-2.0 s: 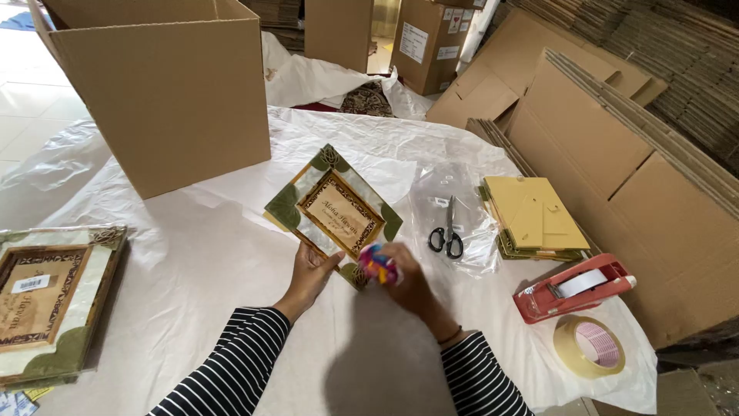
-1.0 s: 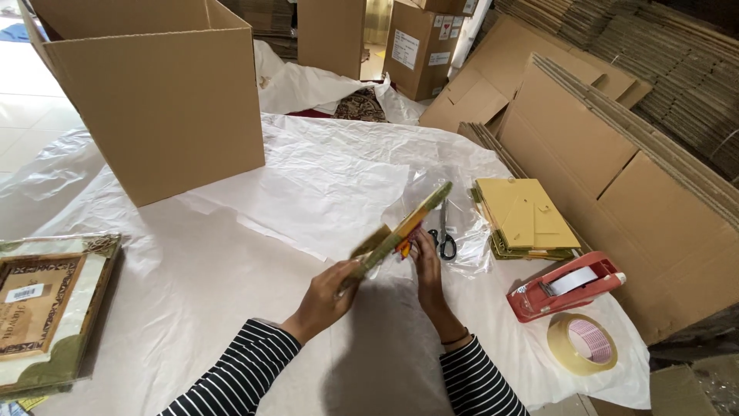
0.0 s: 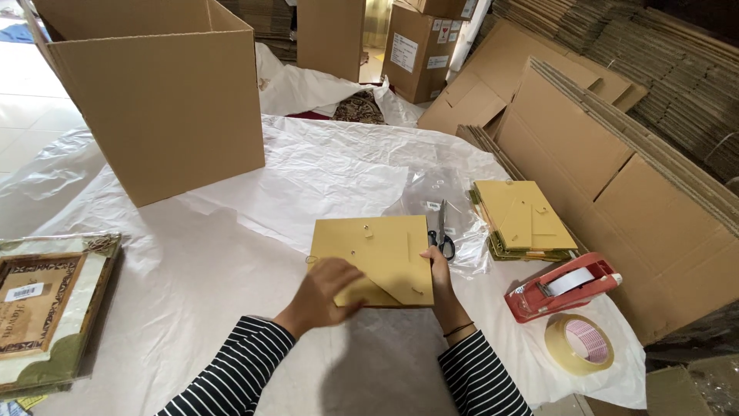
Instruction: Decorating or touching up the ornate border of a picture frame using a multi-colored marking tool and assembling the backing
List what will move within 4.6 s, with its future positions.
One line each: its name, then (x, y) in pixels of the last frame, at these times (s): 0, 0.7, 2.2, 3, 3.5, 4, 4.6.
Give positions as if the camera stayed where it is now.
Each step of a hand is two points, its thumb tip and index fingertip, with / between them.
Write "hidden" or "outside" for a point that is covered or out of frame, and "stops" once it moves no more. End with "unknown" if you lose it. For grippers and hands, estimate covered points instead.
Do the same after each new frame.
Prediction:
small green ornate picture frame with yellow backing: (372, 261) (359, 273) (358, 270) stops
multicolored cloth: hidden hidden (325, 244) (323, 235) (312, 238) (300, 233) (310, 235)
left hand: (367, 303)/(363, 278) (321, 239)/(318, 236) (303, 233)/(309, 237) (297, 232)/(304, 233) (289, 225)/(307, 240) (297, 216)/(311, 235) (295, 223)/(309, 234)
right hand: (419, 253)/(409, 248) (416, 245)/(411, 246) (300, 284)/(313, 245) (301, 278)/(314, 234) (298, 277)/(299, 242) (298, 276)/(291, 240) (299, 274)/(311, 234)

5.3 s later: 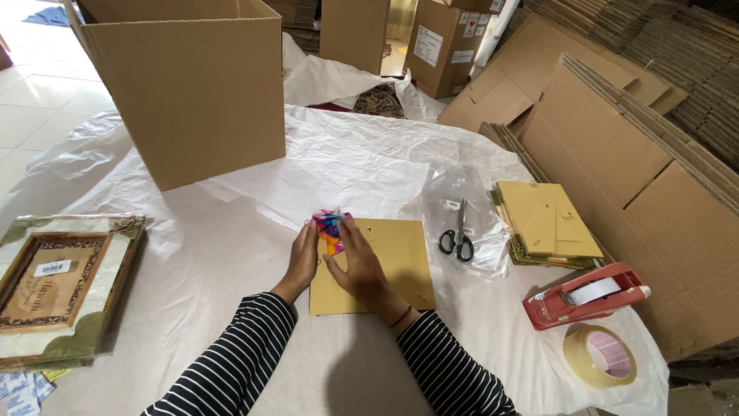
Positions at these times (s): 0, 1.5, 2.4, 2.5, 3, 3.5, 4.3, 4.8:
multicolored cloth: (331, 230) (330, 248) (330, 245) (331, 245) (342, 244) (342, 243) (342, 241) (346, 238)
left hand: (314, 216)/(325, 225) (322, 236)/(326, 226) (327, 237)/(328, 226) (323, 238)/(325, 230) stops
right hand: (326, 258)/(335, 222) (324, 265)/(327, 246) (330, 258)/(322, 248) (331, 257)/(320, 251) (329, 254)/(336, 253) (329, 253)/(330, 257) (321, 271)/(321, 249) (323, 266)/(328, 241)

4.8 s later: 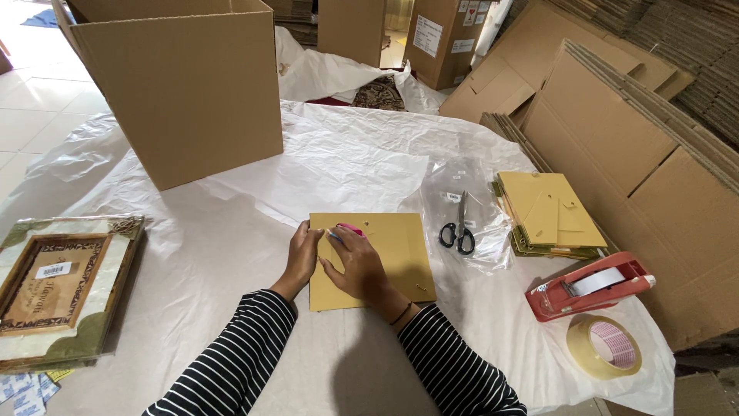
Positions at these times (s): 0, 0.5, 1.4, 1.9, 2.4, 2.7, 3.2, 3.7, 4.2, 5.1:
right hand: (322, 261)/(326, 237) (321, 263)/(326, 236) (325, 260)/(330, 237) (322, 263)/(324, 236) (323, 261)/(327, 235) (323, 261)/(326, 237) (323, 260)/(328, 240) (324, 261)/(328, 238) (313, 278)/(317, 240) (328, 265)/(320, 240)

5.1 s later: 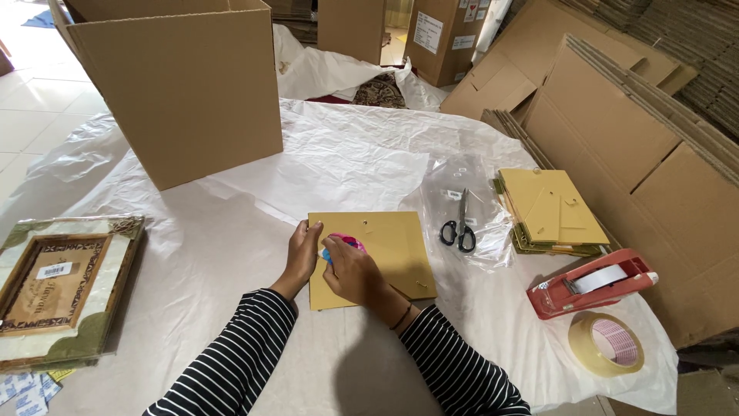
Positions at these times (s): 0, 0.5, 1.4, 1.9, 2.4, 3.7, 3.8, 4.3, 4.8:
right hand: (327, 264)/(320, 239) (329, 256)/(320, 232) (325, 259)/(317, 241) (322, 262)/(314, 248) (319, 264)/(315, 247) (327, 261)/(326, 240) (329, 261)/(331, 240) (321, 263)/(316, 238) (311, 274)/(309, 250)

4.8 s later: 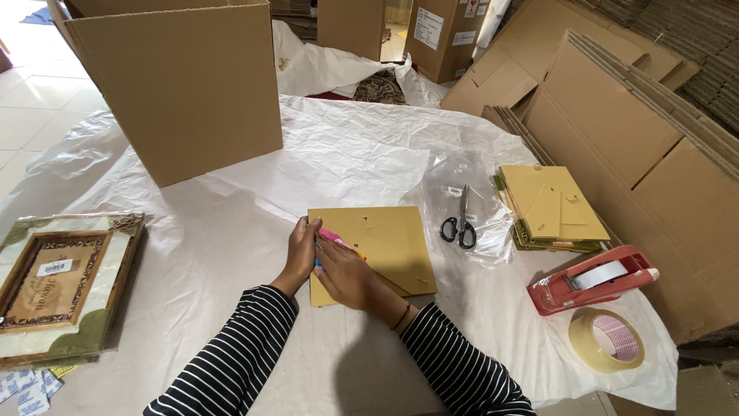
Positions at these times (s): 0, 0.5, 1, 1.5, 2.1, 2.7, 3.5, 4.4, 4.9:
multicolored cloth: (330, 243) (331, 243) (333, 238) (353, 226) (368, 224) (364, 231) (356, 228) (379, 221) (351, 233)
left hand: (318, 219)/(320, 228) (318, 218)/(320, 228) (319, 217)/(324, 223) (334, 223)/(329, 216) stops
right hand: (312, 270)/(309, 246) (301, 301)/(312, 246) (317, 263)/(320, 229) (340, 243)/(346, 214) (353, 235)/(359, 217) (345, 244)/(354, 235) (354, 232)/(359, 224) (391, 212)/(384, 228) (332, 252)/(329, 234)

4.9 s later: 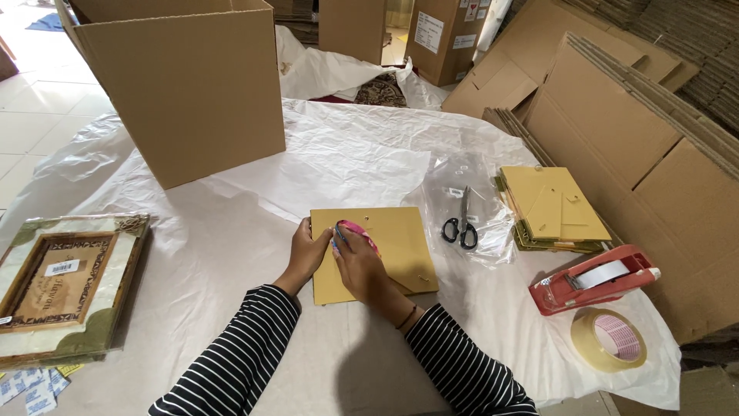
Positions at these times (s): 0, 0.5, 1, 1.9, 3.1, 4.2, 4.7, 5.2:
multicolored cloth: (352, 235) (351, 248) (339, 265) (338, 264) (343, 263) (343, 263) (345, 266) (399, 236)
right hand: (333, 253)/(330, 235) (326, 266)/(326, 252) (319, 288)/(322, 281) (331, 288)/(323, 274) (334, 289)/(327, 276) (332, 300)/(323, 269) (341, 297)/(330, 274) (386, 254)/(388, 232)

